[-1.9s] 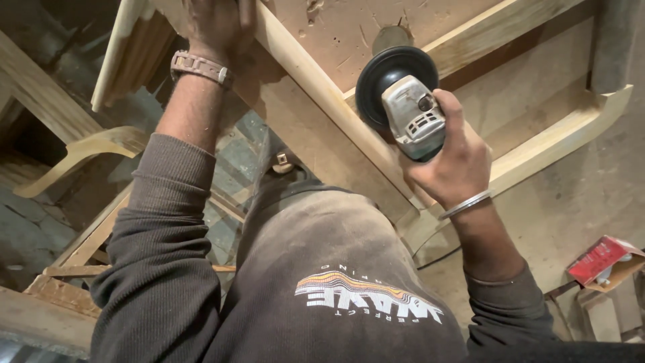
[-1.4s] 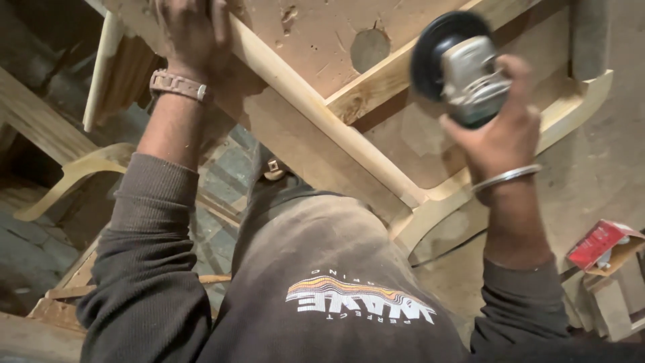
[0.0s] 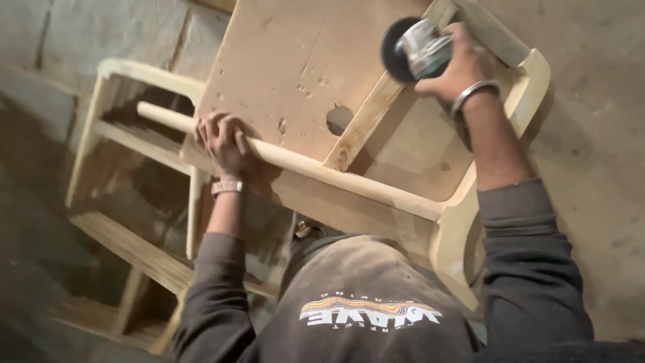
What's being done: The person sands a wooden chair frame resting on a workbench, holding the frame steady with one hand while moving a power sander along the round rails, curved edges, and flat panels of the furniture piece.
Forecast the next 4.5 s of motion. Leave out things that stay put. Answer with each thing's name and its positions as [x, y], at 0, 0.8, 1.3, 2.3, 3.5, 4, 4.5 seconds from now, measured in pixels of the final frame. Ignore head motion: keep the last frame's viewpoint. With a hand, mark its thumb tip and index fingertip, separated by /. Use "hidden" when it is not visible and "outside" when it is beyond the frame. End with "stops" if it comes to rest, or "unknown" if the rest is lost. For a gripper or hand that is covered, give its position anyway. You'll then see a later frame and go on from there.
angle grinder with black sanding disc: [425, 52] [401, 58] [351, 116] [370, 83] [485, 52] [461, 57] [402, 51]
wooden chair side frame: [383, 96] [373, 88] [371, 84] [355, 107] hidden [312, 96] [339, 119]
left hand: [241, 131]/[237, 121] [270, 142]/[268, 138] [265, 157]/[261, 143] [247, 158]/[244, 130] unknown
right hand: [419, 89]/[447, 33] [395, 96]/[417, 45] [359, 147]/[370, 97] [371, 113]/[392, 68] [465, 84]/[518, 29] [446, 95]/[487, 33] [391, 74]/[420, 41]

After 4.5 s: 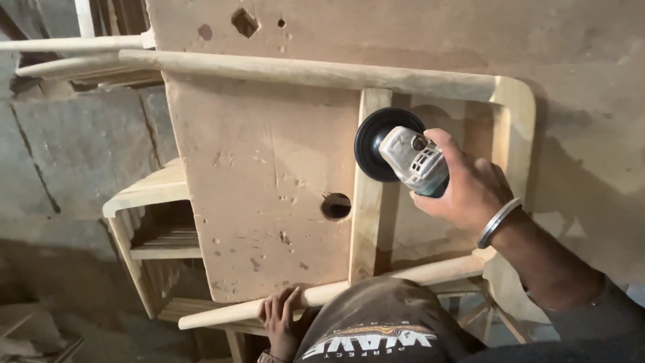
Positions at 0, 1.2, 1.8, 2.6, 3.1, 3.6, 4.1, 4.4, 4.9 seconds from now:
angle grinder with black sanding disc: [411, 158] [408, 149] [415, 161] [399, 150] [399, 150] [413, 151] [421, 151] [409, 152] [407, 193]
wooden chair side frame: [368, 188] [339, 202] [376, 209] [374, 215] [374, 215] [374, 217] [374, 215] [374, 213] [379, 209]
left hand: [311, 306]/[296, 287] [310, 313]/[293, 297] [309, 322]/[297, 303] [295, 326]/[293, 313] [296, 331]/[292, 315] [294, 332]/[290, 315] [300, 331]/[293, 314] [296, 327]/[293, 312] [297, 322]/[295, 309]
right hand: [415, 195]/[428, 133] [417, 191]/[427, 115] [428, 199]/[429, 130] [411, 190]/[417, 116] [413, 192]/[415, 118] [424, 190]/[431, 119] [430, 188]/[441, 121] [418, 190]/[429, 121] [421, 236]/[423, 166]

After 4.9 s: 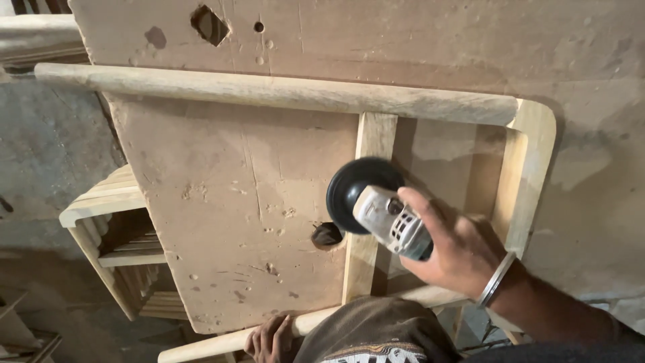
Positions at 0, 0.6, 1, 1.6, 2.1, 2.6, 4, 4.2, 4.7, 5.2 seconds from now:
angle grinder with black sanding disc: [388, 217] [399, 176] [401, 213] [384, 174] [384, 240] [377, 171] [386, 246] [435, 182] outside [612, 259]
wooden chair side frame: [365, 207] [360, 207] [364, 204] [358, 204] [364, 187] [354, 184] [373, 201] [374, 214] [359, 208] [341, 164]
left hand: [289, 328]/[286, 316] [289, 327]/[285, 314] [291, 322]/[286, 311] [296, 328]/[286, 313] [303, 324]/[290, 309] [313, 315]/[293, 302] [340, 315]/[324, 309] [347, 313]/[332, 309] [349, 292]/[329, 289] [322, 255]/[298, 245]
right hand: [405, 258]/[404, 192] [406, 214]/[421, 146] [416, 248]/[422, 182] [394, 210]/[406, 144] [404, 271]/[399, 215] [389, 205]/[392, 149] [416, 266]/[389, 225] [452, 212]/[452, 157] outside [584, 283]/outside

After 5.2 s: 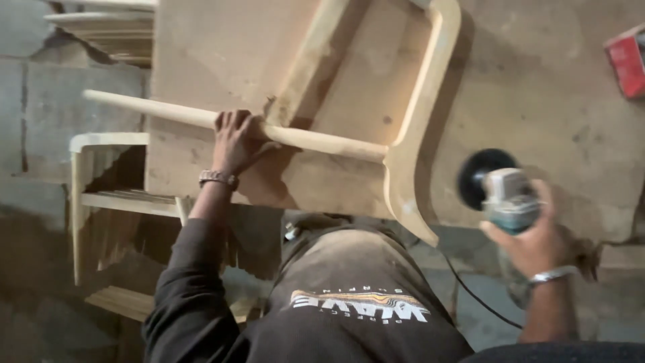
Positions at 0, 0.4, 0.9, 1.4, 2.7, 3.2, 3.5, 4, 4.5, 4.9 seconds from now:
angle grinder with black sanding disc: [507, 200] [423, 210] [454, 125] [419, 180] [421, 186] [435, 159] [422, 187] [435, 259] [406, 228] [436, 276]
wooden chair side frame: [312, 50] [308, 58] [310, 66] [308, 65] [329, 55] [334, 34] [338, 28] [344, 42] [330, 68] [340, 74]
left hand: [274, 142]/[260, 119] [281, 136]/[259, 113] [282, 136]/[260, 112] [285, 133]/[261, 111] [287, 134]/[272, 111] [279, 134]/[267, 115] [278, 130]/[271, 112] [294, 139]/[273, 119] [268, 152]/[253, 138] [276, 156]/[249, 136]
right hand: [487, 227]/[538, 184] [424, 238]/[443, 193] [447, 156]/[478, 109] [417, 208]/[439, 165] [406, 209]/[446, 180] [419, 182]/[461, 154] [407, 207]/[447, 182] [413, 272]/[455, 264] [395, 249]/[431, 228] [418, 285]/[454, 281]

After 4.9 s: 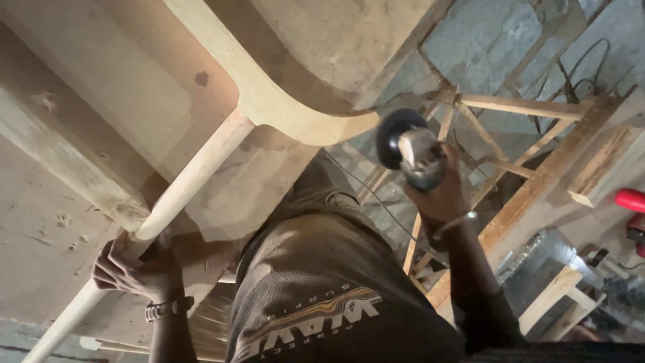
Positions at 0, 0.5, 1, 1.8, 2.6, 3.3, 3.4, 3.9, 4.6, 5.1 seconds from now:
angle grinder with black sanding disc: [418, 154] [335, 167] [440, 161] [466, 129] [270, 181] [213, 278] [212, 275] [299, 77] [205, 235] [302, 51]
wooden chair side frame: [50, 141] [41, 142] [25, 146] [6, 88] [91, 158] [88, 142] [88, 142] [90, 166] [67, 155] [49, 155]
left hand: [165, 225]/[126, 236] [159, 227]/[127, 233] [176, 215]/[142, 214] [176, 140]/[182, 159] [74, 244]/[60, 247] [224, 331]/[221, 323] [222, 329]/[221, 319] [221, 292]/[243, 286] [220, 293]/[242, 286] [216, 291]/[235, 279]
right hand: [407, 181]/[440, 142] [345, 197]/[360, 144] [425, 187]/[462, 151] [438, 159]/[503, 113] [301, 206]/[253, 153] [257, 271]/[191, 269] [259, 273]/[187, 263] [334, 121]/[299, 33] [250, 235]/[182, 210] [336, 100]/outside

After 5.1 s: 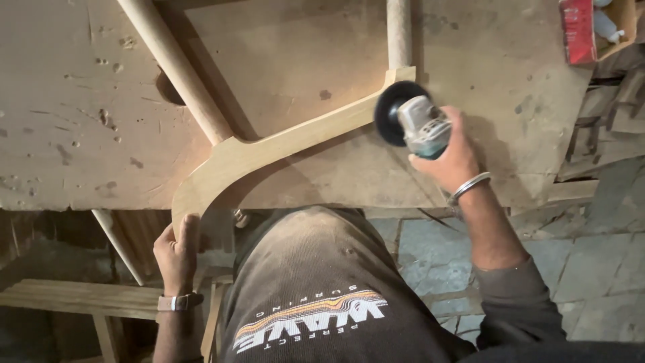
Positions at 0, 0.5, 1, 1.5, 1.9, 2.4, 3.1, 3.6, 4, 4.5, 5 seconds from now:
angle grinder with black sanding disc: [420, 124] [409, 124] [406, 149] [400, 106] [252, 160] [247, 178] [515, 94] [523, 92] [522, 87] [514, 95] [495, 98]
wooden chair side frame: [282, 35] outside outside [284, 34] outside stops
left hand: [189, 215]/[199, 221] [183, 219]/[195, 226] [180, 222]/[191, 230] [188, 211]/[200, 212] [201, 251]/[206, 242] [210, 257]/[218, 256] outside outside outside outside outside
right hand: [412, 158]/[447, 107] [400, 158]/[435, 108] [399, 181]/[431, 133] [391, 142]/[422, 91] [278, 194]/[262, 137] [287, 203]/[259, 160] [489, 105]/[550, 82] [496, 107]/[556, 85] [492, 103]/[554, 82] [488, 113]/[548, 91] [470, 118]/[535, 97]

